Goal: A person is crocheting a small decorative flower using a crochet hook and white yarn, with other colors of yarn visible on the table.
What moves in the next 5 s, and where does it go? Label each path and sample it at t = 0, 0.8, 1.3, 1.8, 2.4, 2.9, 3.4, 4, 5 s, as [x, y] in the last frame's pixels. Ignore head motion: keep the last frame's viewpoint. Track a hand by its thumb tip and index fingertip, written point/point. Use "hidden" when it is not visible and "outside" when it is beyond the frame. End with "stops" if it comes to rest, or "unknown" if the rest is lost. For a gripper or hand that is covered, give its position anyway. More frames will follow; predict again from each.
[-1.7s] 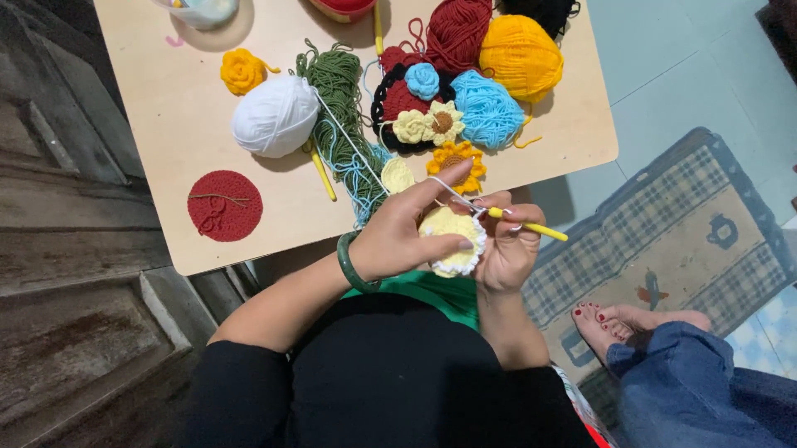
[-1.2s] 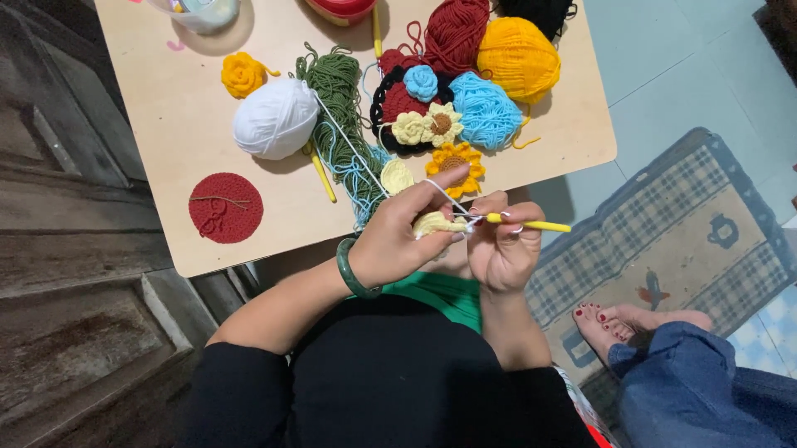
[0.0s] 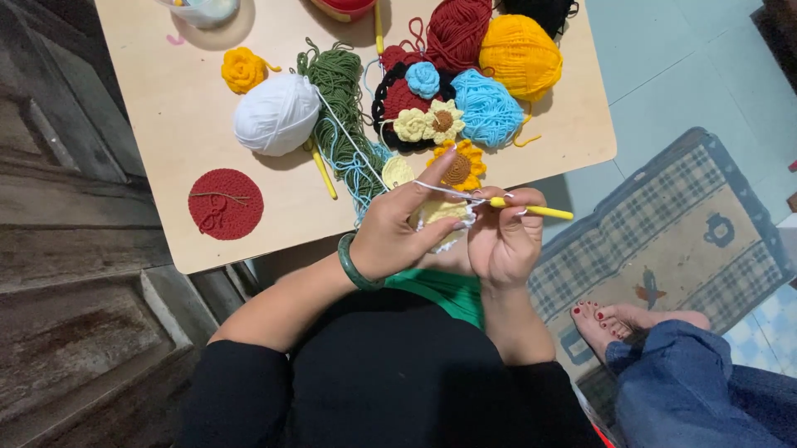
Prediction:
yellow-handled crochet hook: [523, 208] [521, 212] [534, 247] [527, 279] [511, 277] [503, 251] [524, 252] [516, 256] [510, 248]
pale yellow crochet flower with white edging: [445, 220] [433, 228] [430, 225] [443, 220] [444, 239] [445, 230] [431, 224] [435, 224] [447, 219]
left hand: [456, 222]/[449, 156] [453, 224]/[441, 137] [447, 222]/[443, 146] [445, 221]/[449, 168] [461, 232]/[438, 139] [457, 228]/[444, 115] [445, 221]/[450, 110] [450, 227]/[472, 133] [474, 214]/[486, 131]
right hand: [521, 207]/[511, 199] [517, 212]/[506, 207] [525, 252]/[509, 246] [503, 268]/[494, 256] [488, 266]/[486, 251] [483, 248]/[482, 239] [515, 264]/[489, 243] [496, 265]/[484, 244] [498, 239]/[489, 231]

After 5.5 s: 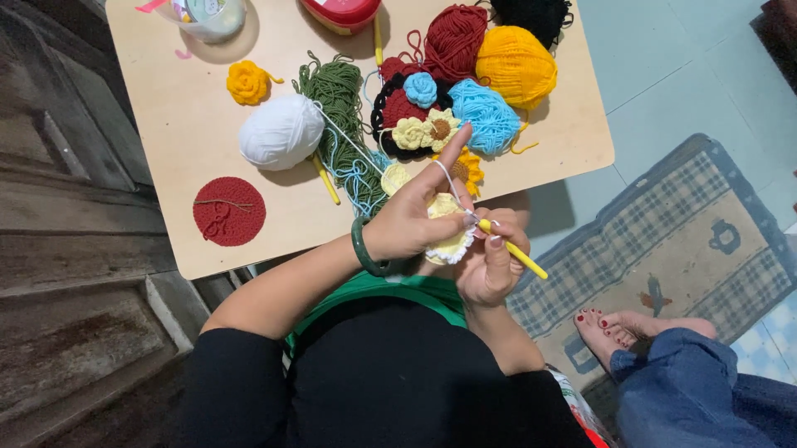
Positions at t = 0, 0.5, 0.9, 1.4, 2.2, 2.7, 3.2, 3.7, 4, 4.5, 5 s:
yellow-handled crochet hook: [508, 245] [510, 241] [516, 243] [520, 246] [521, 258] [517, 259] [518, 261] [519, 235] [515, 226] [519, 232] [522, 230]
pale yellow crochet flower with white edging: [447, 230] [441, 230] [439, 234] [434, 238] [421, 243] [415, 242] [416, 243] [418, 239] [446, 229] stops
left hand: [473, 218]/[471, 122] [465, 210]/[471, 113] [463, 216]/[477, 118] [454, 221]/[478, 126] [444, 228]/[482, 137] [437, 225]/[486, 157] [438, 231]/[496, 168] [438, 228]/[491, 184] [466, 221]/[497, 157] [475, 215]/[497, 147] [476, 221]/[495, 138]
right hand: [494, 237]/[494, 230] [504, 236]/[504, 224] [509, 239]/[507, 230] [512, 244]/[505, 241] [505, 255]/[491, 252] [498, 258]/[486, 254] [501, 253]/[488, 260] [509, 232]/[498, 233] [511, 225]/[505, 218] [508, 226]/[506, 216] [515, 226]/[512, 213]

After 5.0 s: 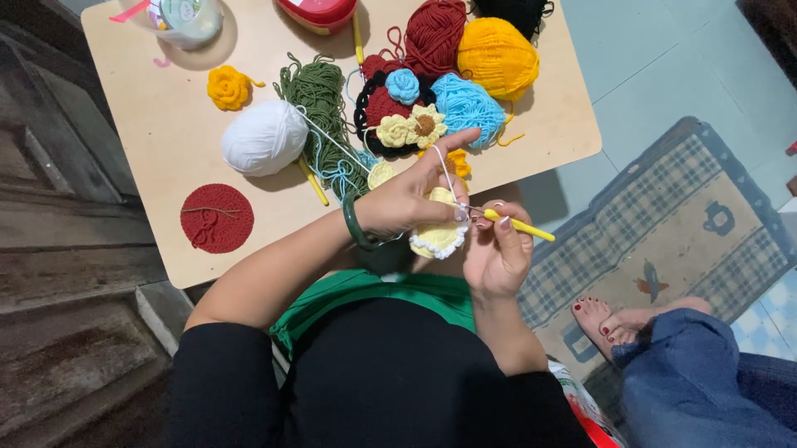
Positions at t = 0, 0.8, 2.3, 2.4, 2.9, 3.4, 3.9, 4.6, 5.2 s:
yellow-handled crochet hook: [511, 223] [516, 231] [505, 247] [509, 236] [498, 164] [499, 176] [502, 186] [499, 201] [487, 240]
pale yellow crochet flower with white edging: [438, 228] [423, 238] [444, 243] [445, 240] [444, 197] [447, 210] [437, 211] [428, 222] [424, 230]
left hand: [463, 215]/[478, 132] [449, 235]/[486, 158] [473, 241]/[494, 133] [475, 242]/[490, 130] [404, 162]/[405, 156] [410, 185]/[418, 191] [413, 179]/[441, 154] [449, 222]/[455, 164] [450, 230]/[463, 165]
right hand: [504, 218]/[501, 206] [509, 228]/[502, 227] [484, 244]/[475, 235] [490, 232]/[481, 227] [485, 162]/[475, 155] [487, 173]/[477, 169] [491, 183]/[480, 177] [480, 197]/[472, 194] [458, 239]/[459, 225]

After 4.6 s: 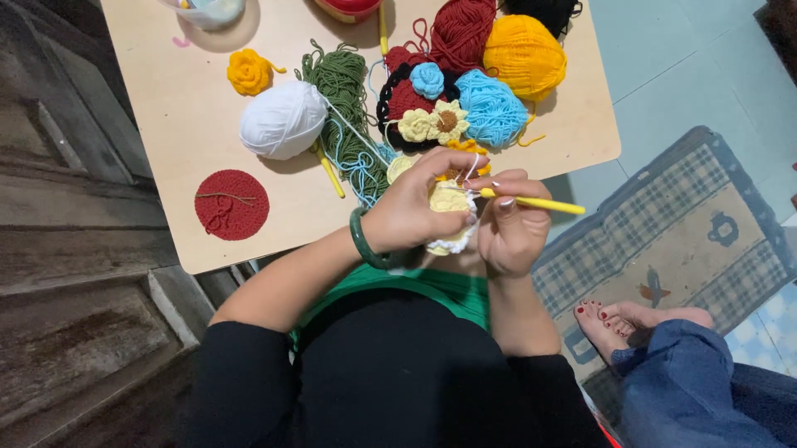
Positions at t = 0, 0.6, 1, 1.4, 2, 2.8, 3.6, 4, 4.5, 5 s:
yellow-handled crochet hook: [526, 200] [511, 239] [534, 211] [519, 212] [501, 230] [511, 189] [498, 182] [493, 185] [504, 191] [509, 197]
pale yellow crochet flower with white edging: [451, 218] [448, 226] [459, 200] [451, 180] [456, 187] [443, 171] [429, 176] [424, 181] [436, 227] [446, 252]
left hand: [472, 219]/[482, 161] [474, 227]/[493, 162] [462, 222]/[478, 139] [442, 181]/[435, 115] [457, 170]/[454, 135] [435, 186]/[434, 113] [424, 171]/[420, 110] [423, 170]/[416, 118] [405, 154]/[387, 158] [436, 217]/[453, 203]
right hand: [506, 195]/[498, 192] [482, 236]/[483, 223] [521, 205]/[511, 202] [507, 205]/[499, 199] [486, 218]/[480, 206] [509, 181]/[500, 172] [493, 176]/[484, 170] [486, 180]/[474, 176] [493, 196]/[481, 200] [491, 224]/[477, 230]

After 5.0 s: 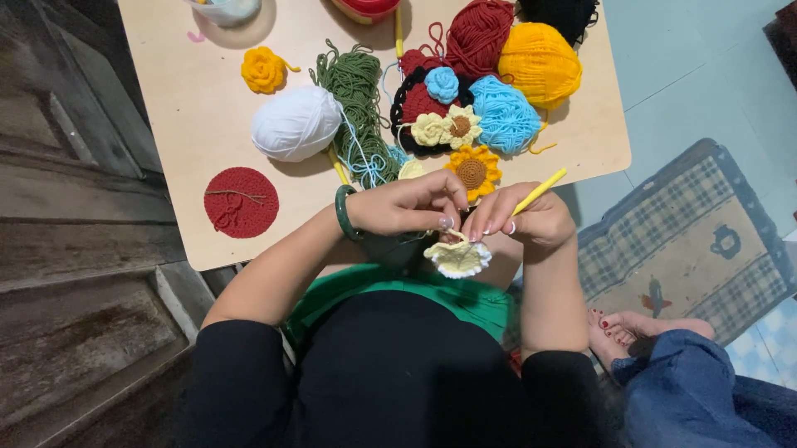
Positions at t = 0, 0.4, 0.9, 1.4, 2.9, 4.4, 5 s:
yellow-handled crochet hook: [523, 204] [521, 208] [516, 199] [530, 169] [500, 252] [541, 254] [503, 250]
pale yellow crochet flower with white edging: [457, 256] [462, 256] [463, 249] [466, 223] [464, 239] [442, 243] [473, 239]
left hand: [448, 221]/[465, 207] [453, 227]/[471, 217] [455, 218]/[464, 199] [450, 199]/[472, 187] [491, 233]/[498, 178] [467, 235]/[496, 190] [494, 224]/[511, 181]
right hand: [504, 230]/[490, 235] [497, 238]/[484, 245] [490, 231]/[478, 236] [499, 192]/[486, 192] [491, 247]/[485, 245] [541, 260]/[528, 253] [494, 246]/[490, 241]

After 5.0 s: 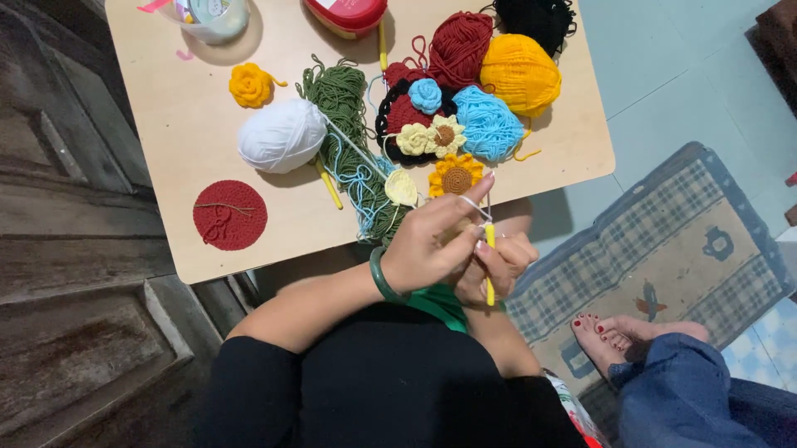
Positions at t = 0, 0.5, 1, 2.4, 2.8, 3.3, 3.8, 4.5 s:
yellow-handled crochet hook: [491, 256] [506, 260] [517, 258] [516, 249] [493, 260] [518, 231] [521, 230] [523, 226]
pale yellow crochet flower with white edging: [458, 246] [438, 246] [418, 243] [414, 238] [440, 244] [449, 240] [452, 241] [441, 227]
left hand: [479, 231]/[493, 189] [463, 225]/[480, 166] [443, 229]/[477, 186] [437, 228]/[477, 194] [462, 226]/[494, 183] [457, 210]/[479, 173] [462, 237]/[479, 178] [455, 226]/[474, 189]
right hand: [482, 253]/[478, 248] [502, 269]/[498, 261] [521, 265]/[509, 260] [527, 254]/[512, 252] [468, 240]/[474, 240] [505, 229]/[502, 226] [509, 228]/[506, 224] [512, 227]/[502, 226]

